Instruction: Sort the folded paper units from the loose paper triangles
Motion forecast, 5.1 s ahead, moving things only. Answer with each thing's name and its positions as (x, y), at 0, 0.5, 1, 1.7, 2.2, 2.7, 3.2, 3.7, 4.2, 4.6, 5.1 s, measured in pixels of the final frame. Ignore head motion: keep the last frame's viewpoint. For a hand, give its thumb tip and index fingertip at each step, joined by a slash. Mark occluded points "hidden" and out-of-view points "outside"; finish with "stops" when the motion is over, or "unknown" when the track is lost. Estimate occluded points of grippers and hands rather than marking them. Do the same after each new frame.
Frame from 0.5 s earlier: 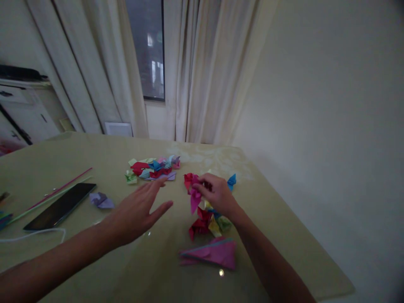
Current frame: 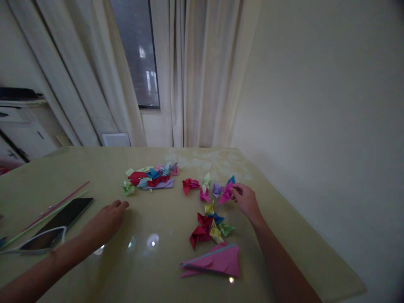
small lavender paper flower: (139, 214) (188, 214) (235, 180) (243, 190) (239, 193) stops
large lavender paper flower: (172, 168) (172, 168) (172, 168) (172, 168) (175, 164) (178, 181) (193, 196) (201, 195) (224, 187) (197, 195) (187, 198)
pink folded paper unit: hidden hidden hidden hidden hidden hidden (165, 193) (165, 193) (172, 194) (175, 195) (196, 202)
right hand: (230, 186)/(228, 188) (195, 216)/(196, 208) (237, 180)/(236, 180) (246, 185)/(246, 187) (247, 186)/(245, 181) (245, 183)/(242, 179) (205, 207)/(204, 193) (209, 200)/(206, 198) (227, 188)/(232, 182) (203, 201)/(200, 200) (197, 205)/(197, 197)

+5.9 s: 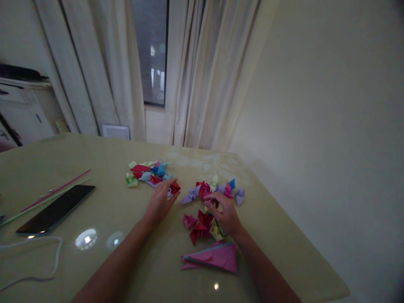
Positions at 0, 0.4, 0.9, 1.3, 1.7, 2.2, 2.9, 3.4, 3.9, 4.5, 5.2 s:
red folded paper unit: (175, 188) (193, 192) (221, 200) (221, 208) stops
lavender paper triangle: (153, 185) (153, 185) (167, 190) (170, 193) (172, 197) (199, 196) (231, 249) (223, 254) (219, 257) stops
red folded paper unit: (156, 179) (156, 179) (156, 179) (156, 179) (156, 179) (156, 179) (156, 179) (156, 179) (156, 179) (159, 181) (173, 180)
left hand: (178, 191)/(178, 181) (195, 213)/(205, 201) (173, 196)/(174, 195) (171, 196)/(169, 191) (163, 196)/(167, 194) (190, 197)/(191, 197) (217, 255)/(218, 239) (209, 271)/(204, 251) (169, 191)/(168, 186) (161, 191)/(161, 186) (170, 191)/(174, 186)
right hand: (206, 201)/(205, 200) (206, 201)/(205, 202) (223, 197)/(227, 198) (229, 208)/(229, 209) (227, 199)/(224, 200) (218, 200)/(217, 193) (234, 190)/(228, 192) (234, 190)/(229, 194) (232, 190)/(228, 195) (229, 191)/(225, 196) (225, 193)/(222, 198)

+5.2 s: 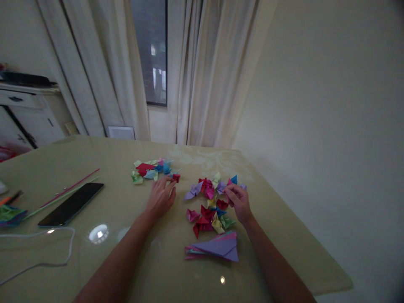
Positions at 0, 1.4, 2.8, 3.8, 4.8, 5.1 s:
red folded paper unit: (176, 178) (207, 219) hidden hidden hidden hidden
light blue paper flower: (172, 175) (172, 175) (198, 190) (248, 176) (256, 189) (251, 192)
blue paper flower: (167, 168) (167, 168) (167, 168) (173, 180) (177, 182) (178, 182)
left hand: (173, 188)/(177, 183) (209, 230)/(217, 209) (195, 195)/(199, 194) (174, 182)/(174, 174) stops
right hand: (226, 189)/(223, 194) (216, 206)/(213, 199) (216, 197)/(214, 192) (244, 180)/(245, 180) (254, 194)/(255, 193) (256, 197)/(253, 194)

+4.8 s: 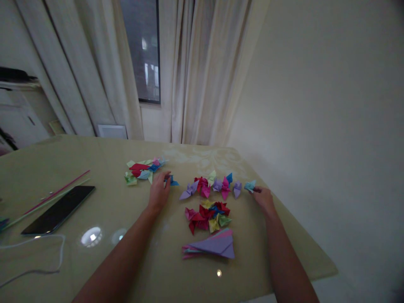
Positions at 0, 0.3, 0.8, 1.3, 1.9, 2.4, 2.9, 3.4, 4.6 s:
blue paper flower: (173, 182) (173, 182) (193, 186) (207, 198) (225, 183) (222, 159) (202, 164) (205, 172) (197, 171)
light blue folded paper unit: (145, 175) (145, 175) (145, 175) (145, 175) (145, 175) (152, 176) (160, 178) (167, 180) (178, 184)
left hand: (170, 178)/(171, 173) (170, 180)/(170, 174) (188, 184)/(189, 183) (201, 197)/(204, 196) (155, 181)/(152, 173) (155, 183)/(156, 177) (160, 181)/(161, 177) (169, 181)/(170, 176) (179, 187)/(177, 181)
right hand: (249, 190)/(249, 190) (250, 193)/(247, 190) (223, 184)/(221, 181) (208, 196)/(208, 198) (226, 182)/(228, 185) (224, 163)/(224, 161) (206, 166)/(202, 166) (208, 170)/(202, 171) (183, 183)/(182, 183)

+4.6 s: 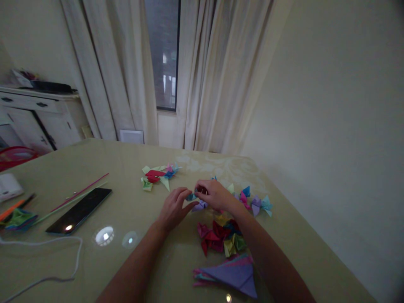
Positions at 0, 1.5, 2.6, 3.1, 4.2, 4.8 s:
light blue folded paper unit: (192, 197) (189, 234) stops
light green folded paper unit: (146, 184) (192, 189) (198, 224) stops
light green paper triangle: (165, 182) (165, 182) (165, 182) (173, 186) (215, 206) (247, 264)
blue folded paper unit: (170, 174) (170, 174) (170, 174) (179, 182) (174, 183) (176, 193)
left hand: (192, 199)/(190, 191) (185, 194)/(189, 187) (177, 195)/(176, 191) (172, 197)/(176, 195) (174, 191)/(177, 182) (176, 195)/(176, 191)
right hand: (196, 195)/(195, 194) (203, 194)/(199, 185) (208, 220)/(203, 220) (208, 220)/(203, 221) (229, 195)/(228, 196) (266, 276)/(264, 270)

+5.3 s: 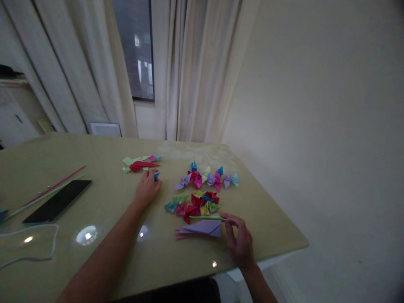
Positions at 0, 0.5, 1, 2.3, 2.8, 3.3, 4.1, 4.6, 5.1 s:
light green paper triangle: (210, 218) (213, 216) (213, 221) (208, 232) stops
blue folded paper unit: (157, 177) (158, 177) (158, 178) (185, 185) (179, 179) (182, 195) stops
red paper triangle: (141, 165) (141, 165) (141, 165) (141, 165) (141, 165) (154, 173) (161, 182) (173, 177) (174, 179)
light green paper pinwheel: (133, 161) (133, 161) (133, 161) (133, 161) (133, 161) (133, 161) (139, 173) (141, 176) (141, 176)
left hand: (159, 179)/(158, 171) (159, 180)/(160, 174) (160, 180)/(160, 175) (182, 189)/(184, 184) (154, 172)/(152, 162) (154, 172)/(150, 169) (159, 182)/(159, 181) (167, 180)/(169, 179) (170, 176)/(170, 178)
right hand: (228, 224)/(225, 218) (228, 220)/(225, 219) (224, 215)/(223, 218) (191, 189)/(191, 182) (187, 181)/(186, 184) (192, 192)/(188, 195) (189, 187)/(185, 186) (177, 177)/(174, 174) (179, 182)/(177, 180)

